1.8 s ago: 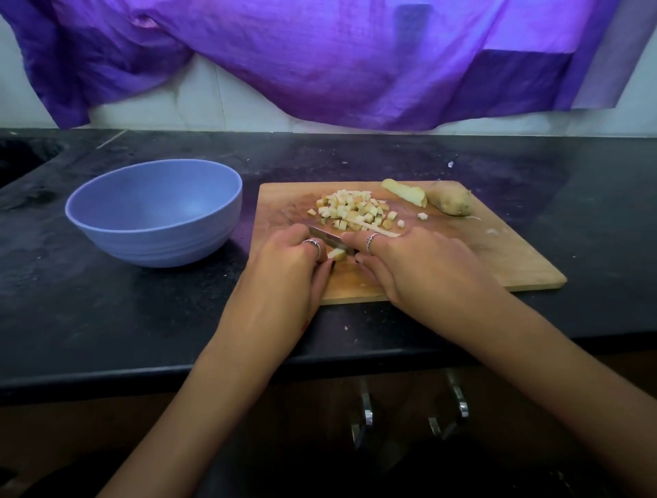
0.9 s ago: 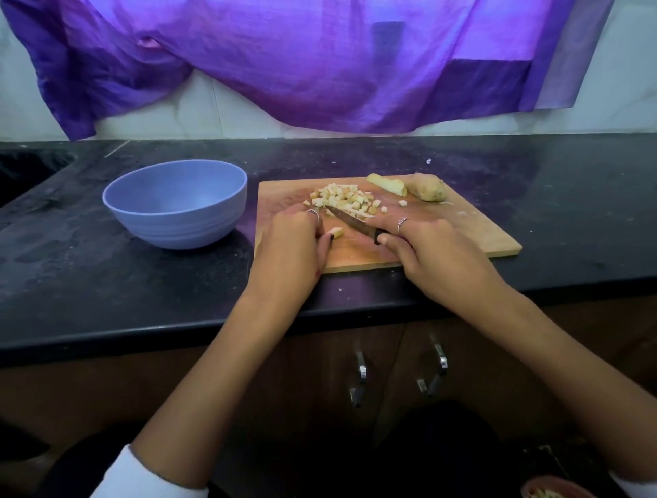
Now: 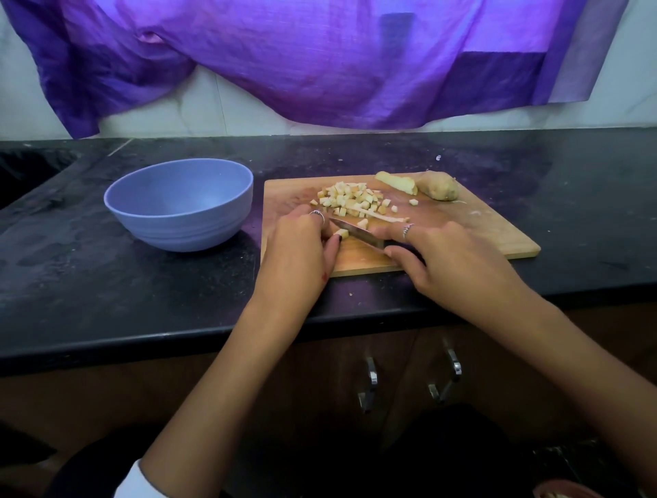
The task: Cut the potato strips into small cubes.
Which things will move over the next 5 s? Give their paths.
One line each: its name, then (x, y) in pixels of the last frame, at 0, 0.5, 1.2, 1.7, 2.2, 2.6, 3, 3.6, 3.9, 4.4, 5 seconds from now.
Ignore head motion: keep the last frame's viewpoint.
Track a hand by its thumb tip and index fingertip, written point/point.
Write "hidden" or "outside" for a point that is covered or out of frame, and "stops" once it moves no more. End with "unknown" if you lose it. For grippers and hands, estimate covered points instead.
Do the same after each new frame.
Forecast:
small knife with black handle: (378, 242) (356, 236) (369, 241) (349, 238) (380, 237) (354, 237) (377, 237) (356, 244) (374, 245) (355, 246) (356, 251)
thick potato strip: (341, 234) (336, 236) (329, 242) (324, 242) (333, 238) (329, 239) (330, 239) (327, 241) stops
left hand: (338, 228)/(331, 238) (335, 226)/(330, 232) (321, 242)/(312, 237) (317, 244)/(308, 247) (323, 239)/(314, 241) (324, 238)/(317, 243) (324, 239)/(315, 247) (323, 239)/(319, 243) (323, 236)/(318, 229) (321, 236)/(320, 231) (319, 237)/(314, 234)
right hand: (383, 241)/(367, 222) (360, 230)/(346, 214) (375, 242)/(364, 222) (353, 239)/(339, 225) (385, 239)/(364, 218) (363, 240)/(348, 226) (383, 241)/(363, 216) (365, 248)/(342, 228) (381, 246)/(360, 224) (357, 244)/(338, 224) (355, 248)/(336, 225)

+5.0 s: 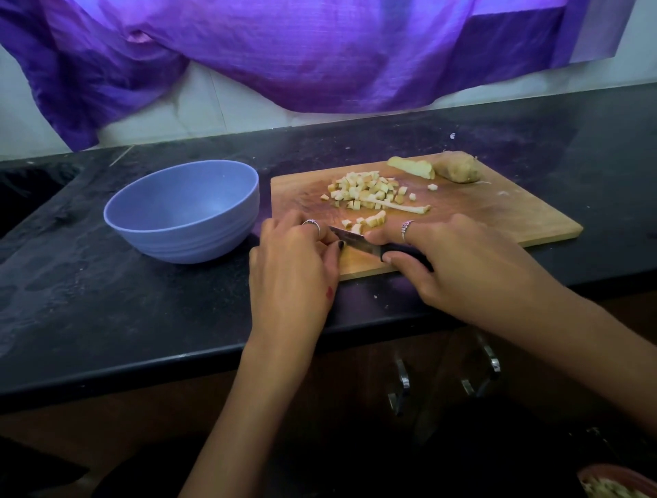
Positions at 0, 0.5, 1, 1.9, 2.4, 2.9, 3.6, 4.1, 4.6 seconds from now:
small knife with black handle: (378, 249) (396, 232) (411, 224) (474, 166) (476, 169) (474, 171) (454, 211) (422, 212) (451, 218)
thick potato strip: (342, 244) (352, 234) hidden hidden hidden hidden hidden hidden hidden
thin potato strip: (402, 207) (402, 207) (402, 207) hidden hidden hidden (385, 151) (358, 226) (361, 244)
left hand: (335, 236)/(329, 233) (340, 230)/(329, 238) (327, 196)/(328, 183) (401, 211)/(431, 208) (430, 204)/(429, 212) (423, 196)/(445, 189) (359, 114)/(389, 115) (326, 167)/(364, 153) (310, 225)/(345, 218)
right hand: (377, 246)/(353, 222) (399, 239)/(380, 231) (422, 230)/(413, 222) (489, 171)/(479, 163) (490, 177)/(481, 164) (491, 177)/(481, 166) (464, 215)/(464, 206) (433, 210)/(431, 194) (464, 223)/(463, 201)

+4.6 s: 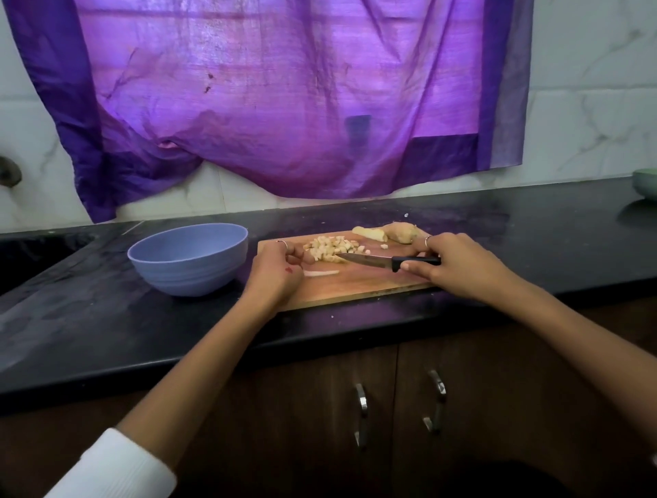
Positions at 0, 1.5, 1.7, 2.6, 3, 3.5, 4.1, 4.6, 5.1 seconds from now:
small knife with black handle: (392, 263) (363, 269) (354, 270) (351, 274) (345, 275) (353, 268) (335, 277) stops
thin potato strip: (319, 273) (311, 276) (312, 276) (309, 278) stops
left hand: (286, 270)/(313, 264) (306, 280)/(298, 284) (305, 279)/(295, 288) (305, 281)/(298, 288) (301, 280)/(298, 280) (302, 279)/(297, 282) (303, 278)/(300, 284) (297, 277)/(293, 278) (299, 274)/(294, 279)
right hand: (400, 265)/(400, 251) (372, 280)/(365, 269) (360, 282)/(358, 271) (357, 287)/(351, 272) (351, 287)/(345, 273) (357, 281)/(349, 269) (339, 286)/(333, 274) (347, 289)/(343, 281) (342, 288)/(336, 278)

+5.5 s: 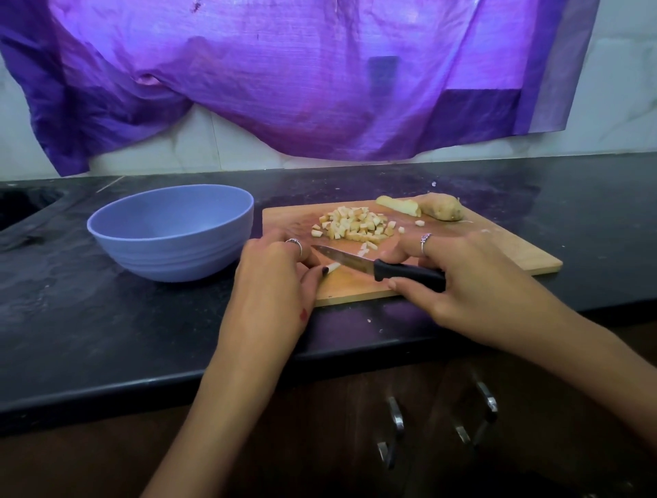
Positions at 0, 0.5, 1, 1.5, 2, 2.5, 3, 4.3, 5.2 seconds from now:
small knife with black handle: (377, 268) (388, 267) (359, 272) (363, 274) (354, 279) (377, 245) (397, 252) (463, 181) (466, 181)
long potato wedge: (399, 205) (399, 205) (399, 205) (399, 205) (399, 205) (399, 205) (399, 205) (404, 207) (411, 191)
left hand: (323, 257)/(317, 261) (323, 258)/(315, 260) (322, 256)/(318, 256) (319, 261)/(317, 264) (313, 262)/(311, 261) (325, 252)/(311, 259) (309, 212)/(324, 199) (389, 212)/(410, 202) (397, 189)/(403, 182)
right hand: (385, 284)/(379, 271) (390, 283)/(396, 276) (361, 283)/(349, 257) (365, 288)/(364, 274) (357, 284)/(345, 256) (384, 249)/(372, 221) (416, 255)/(400, 242) (470, 191)/(473, 187) (474, 191)/(473, 187)

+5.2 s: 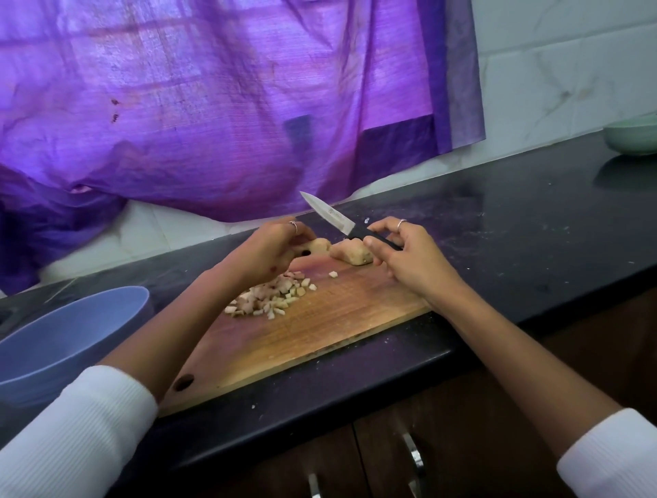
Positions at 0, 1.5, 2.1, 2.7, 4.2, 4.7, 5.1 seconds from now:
small knife with black handle: (355, 230) (289, 319) (277, 315) (280, 333) (283, 340) (273, 339) (254, 335)
long potato wedge: (315, 246) (237, 347) (244, 340) stops
left hand: (305, 246)/(312, 237) (231, 352)/(234, 342) (240, 339)/(247, 321) (238, 340)/(246, 329) stops
right hand: (365, 238)/(363, 234) (289, 318)/(275, 304) (275, 308)/(262, 310) (285, 333)/(265, 324) (284, 336)/(260, 324) (273, 336)/(247, 318) (261, 337)/(233, 317)

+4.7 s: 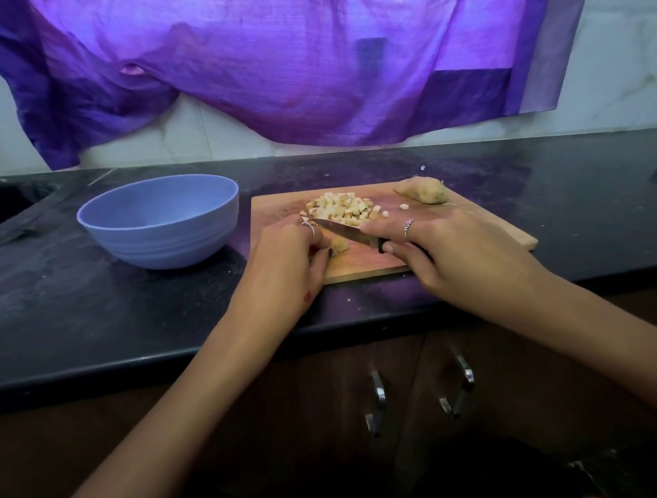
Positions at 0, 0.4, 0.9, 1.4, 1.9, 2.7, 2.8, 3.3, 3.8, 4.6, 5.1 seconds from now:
small knife with black handle: (376, 243) (347, 240) (369, 247) (353, 246) (389, 242) (351, 245) (350, 246) (387, 264) (364, 248) (385, 258) (362, 254)
long potato wedge: (338, 245) (336, 245) (334, 249) (329, 246) (330, 249) (324, 250) stops
left hand: (328, 242)/(333, 238) (327, 243)/(332, 238) (331, 239)/(326, 238) (327, 247)/(321, 251) (328, 246)/(320, 247) (324, 249)/(315, 261) (323, 250)/(312, 263) (322, 248)/(311, 261) (321, 248)/(312, 257) (324, 245)/(313, 262) (316, 249)/(309, 255)
right hand: (380, 240)/(350, 220) (356, 242)/(327, 220) (376, 248)/(347, 219) (356, 249)/(331, 223) (395, 243)/(365, 216) (355, 241)/(328, 223) (354, 244)/(327, 225) (392, 264)/(361, 247) (373, 248)/(344, 225) (390, 258)/(357, 235) (366, 251)/(339, 233)

